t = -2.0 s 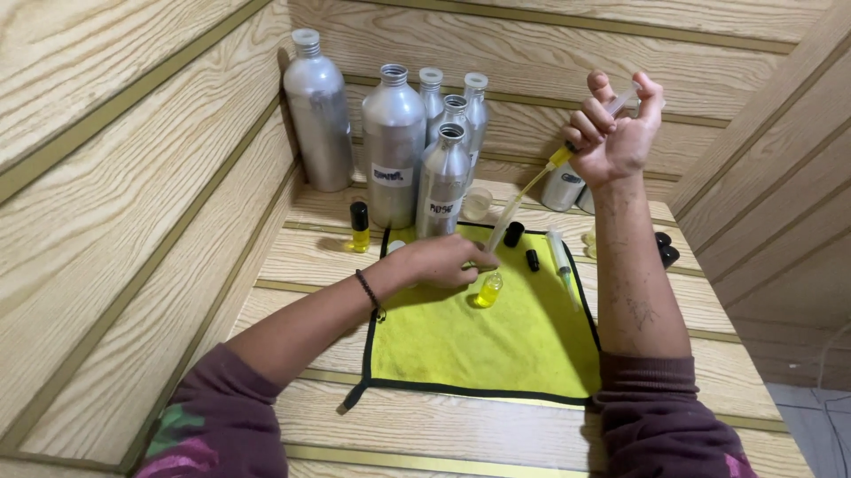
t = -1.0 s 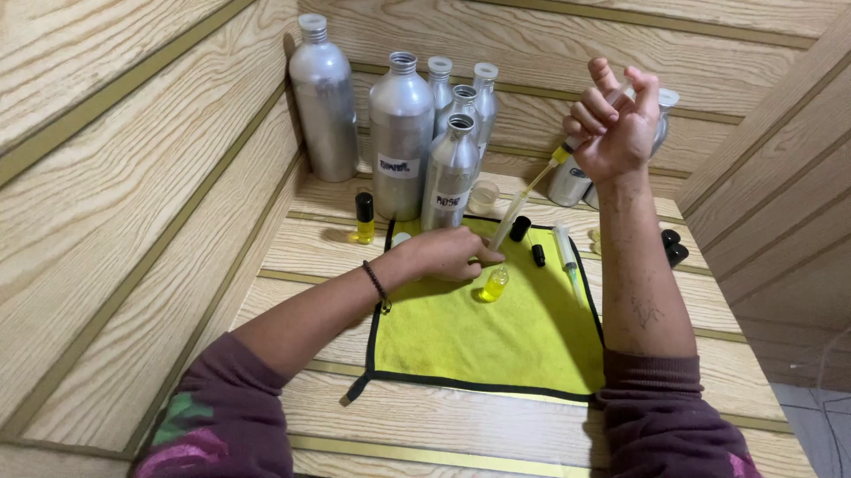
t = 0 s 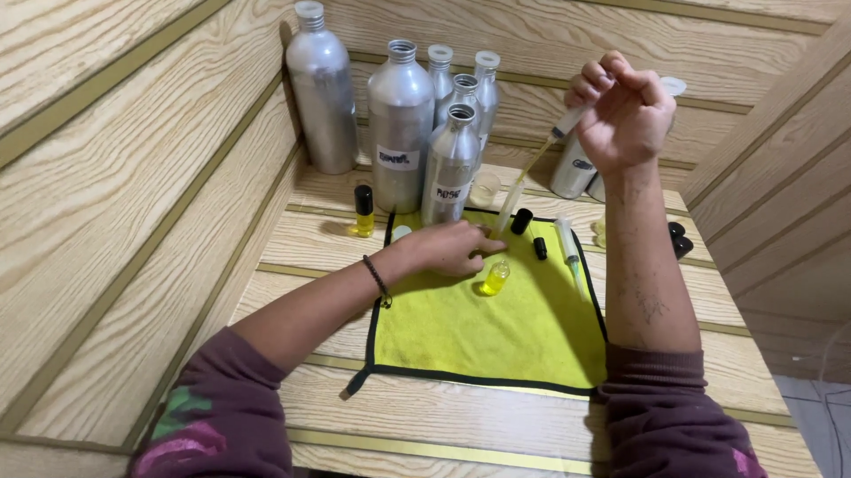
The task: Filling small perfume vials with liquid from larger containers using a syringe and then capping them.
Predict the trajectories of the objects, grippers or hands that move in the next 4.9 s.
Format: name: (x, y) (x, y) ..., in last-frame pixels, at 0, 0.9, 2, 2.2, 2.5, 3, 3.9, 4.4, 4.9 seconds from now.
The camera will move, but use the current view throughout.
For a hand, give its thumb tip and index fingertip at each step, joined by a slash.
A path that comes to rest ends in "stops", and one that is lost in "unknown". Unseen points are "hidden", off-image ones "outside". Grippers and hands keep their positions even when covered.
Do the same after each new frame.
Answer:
plastic syringe with long flexible tube: (577, 113) (609, 104) (610, 104) (611, 101) (608, 96) (615, 105) (616, 105) (614, 96) (613, 105)
left hand: (476, 260)/(504, 249) (443, 257)/(509, 253) stops
right hand: (625, 73)/(622, 78) (680, 49)/(631, 46) (666, 54)/(638, 58) (670, 53)/(638, 53) (659, 44)/(642, 51) (712, 49)/(646, 91) (722, 58)/(645, 80) (674, 51)/(642, 53) (707, 57)/(646, 85)

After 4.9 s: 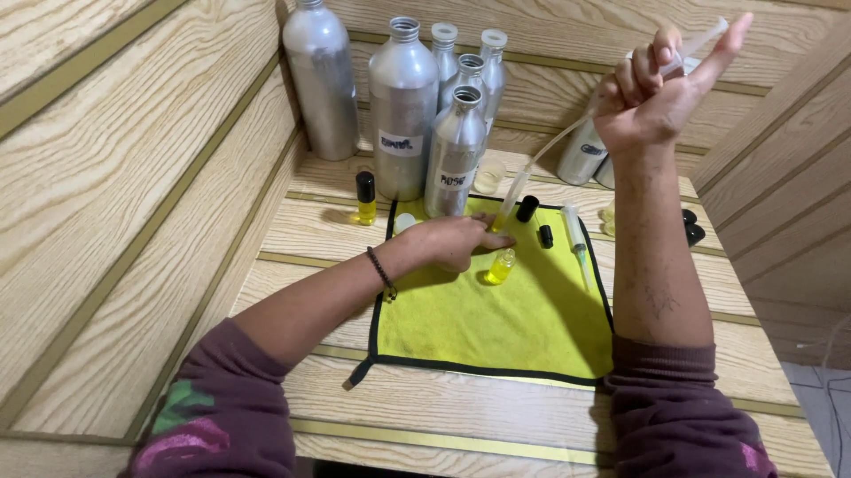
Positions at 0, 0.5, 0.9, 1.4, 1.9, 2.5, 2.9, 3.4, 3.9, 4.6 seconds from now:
left hand: (446, 249)/(516, 243) (444, 249)/(516, 242) (444, 248)/(517, 243) (443, 248)/(516, 243) (441, 248)/(515, 241) (474, 250)/(516, 243) stops
right hand: (732, 33)/(665, 64) (718, 24)/(663, 36) (727, 33)/(663, 40) (692, 19)/(666, 24) (709, 32)/(663, 45) (718, 23)/(658, 36) (705, 29)/(664, 55) (687, 19)/(662, 8) (694, 33)/(661, 22) (706, 24)/(647, 17)

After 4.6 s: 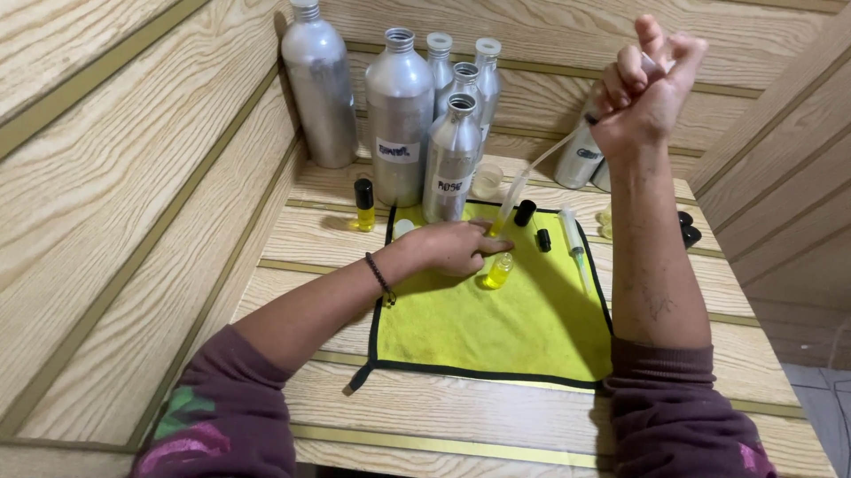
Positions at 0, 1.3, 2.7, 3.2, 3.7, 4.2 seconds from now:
plastic syringe with long flexible tube: (620, 93) (604, 80) (618, 76) (619, 87) (602, 76) (617, 93)
right hand: (694, 31)/(636, 25) (642, 34)/(630, 35) (661, 22)/(644, 30) (694, 29)/(640, 62) (644, 26)/(624, 32) (701, 31)/(637, 33)

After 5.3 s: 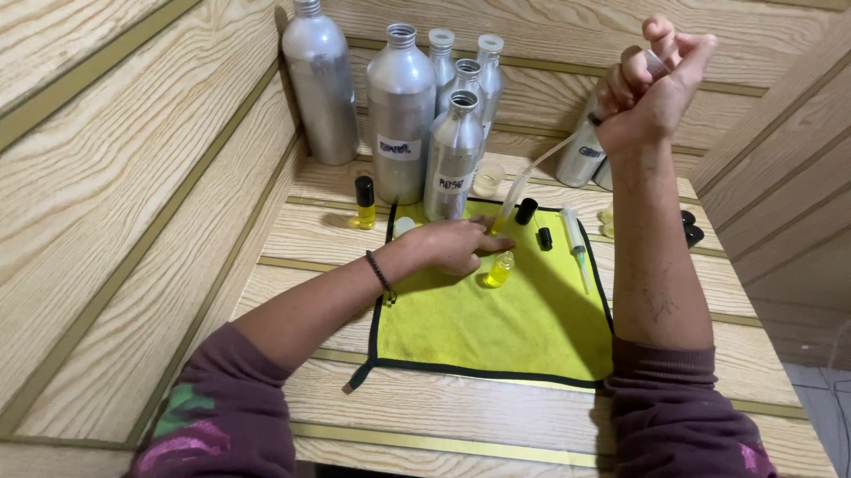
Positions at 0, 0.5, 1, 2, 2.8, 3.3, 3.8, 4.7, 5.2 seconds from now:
plastic syringe with long flexible tube: (624, 90) (622, 83) (621, 85) (623, 86) (646, 46) (730, 51) (733, 61) (608, 155) (571, 184)
right hand: (694, 35)/(646, 38) (690, 21)/(647, 32) (685, 35)/(646, 39) (678, 28)/(641, 33) (668, 19)/(681, 4) (772, 25)/outside (766, 31)/(788, 12) (609, 144)/(605, 144) (568, 171)/(572, 174)

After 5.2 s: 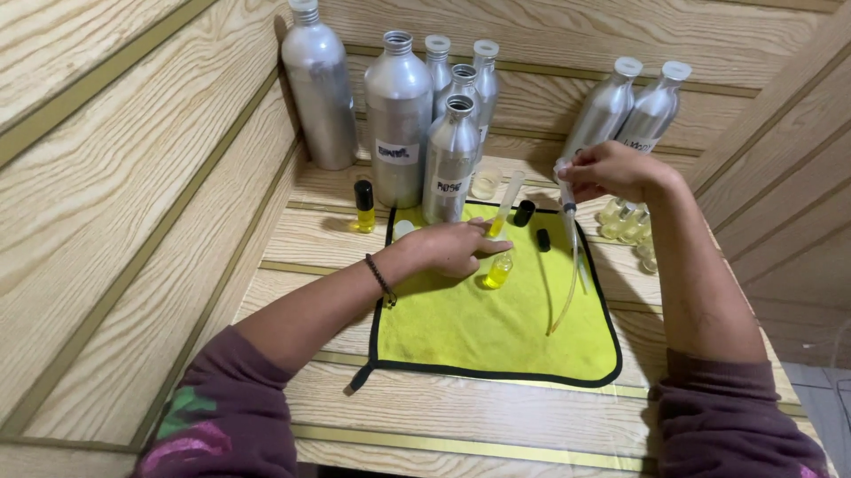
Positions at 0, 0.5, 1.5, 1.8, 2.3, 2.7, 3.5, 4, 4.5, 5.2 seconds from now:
plastic syringe with long flexible tube: (565, 186) (556, 213) (549, 225) stops
small clear graduated cylinder: (505, 207) (506, 206) (505, 206) (507, 205) (506, 205) (508, 205) (507, 203) (510, 201) (521, 197) (528, 175)
left hand: (470, 262)/(512, 247) (469, 262)/(511, 248) (469, 261)/(512, 247) (468, 261)/(510, 248) (467, 262)/(509, 249) (473, 264)/(506, 252) (473, 265)/(497, 256) (469, 269)/(496, 260) (467, 265)/(493, 252) (490, 268)/(496, 259)
right hand: (562, 174)/(567, 177) (548, 197)/(558, 193) (537, 215)/(550, 212) (537, 215)/(551, 214) (544, 200)/(562, 204) (533, 200)/(524, 177) (512, 198)/(504, 185) (523, 197)/(518, 188) (530, 189)/(523, 178) (541, 162)/(534, 152)

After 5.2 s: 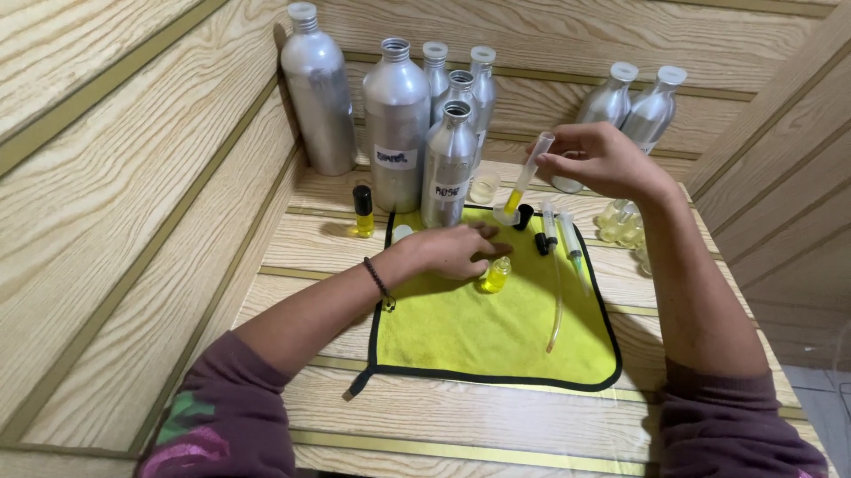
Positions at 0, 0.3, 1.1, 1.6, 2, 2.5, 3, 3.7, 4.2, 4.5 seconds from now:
small clear graduated cylinder: (525, 178) (527, 173) (527, 174) (528, 174) (525, 180) (528, 175) (532, 173) (539, 171) stops
left hand: (489, 271)/(495, 262) (486, 268)/(498, 255) (484, 271)/(499, 258) (489, 270)/(503, 257) (479, 271)/(504, 254) (481, 269)/(502, 254) (483, 270)/(508, 253) (473, 267)/(501, 250) (488, 294)/(503, 273) (497, 291)/(488, 281)
right hand: (538, 165)/(532, 155) (540, 168)/(536, 162) (539, 168)/(534, 161) (538, 165)/(532, 157) (538, 170)/(531, 159) (539, 163)/(533, 154) (541, 160)/(535, 154) (548, 157)/(544, 155) (553, 156)/(552, 158) (551, 153)/(551, 156)

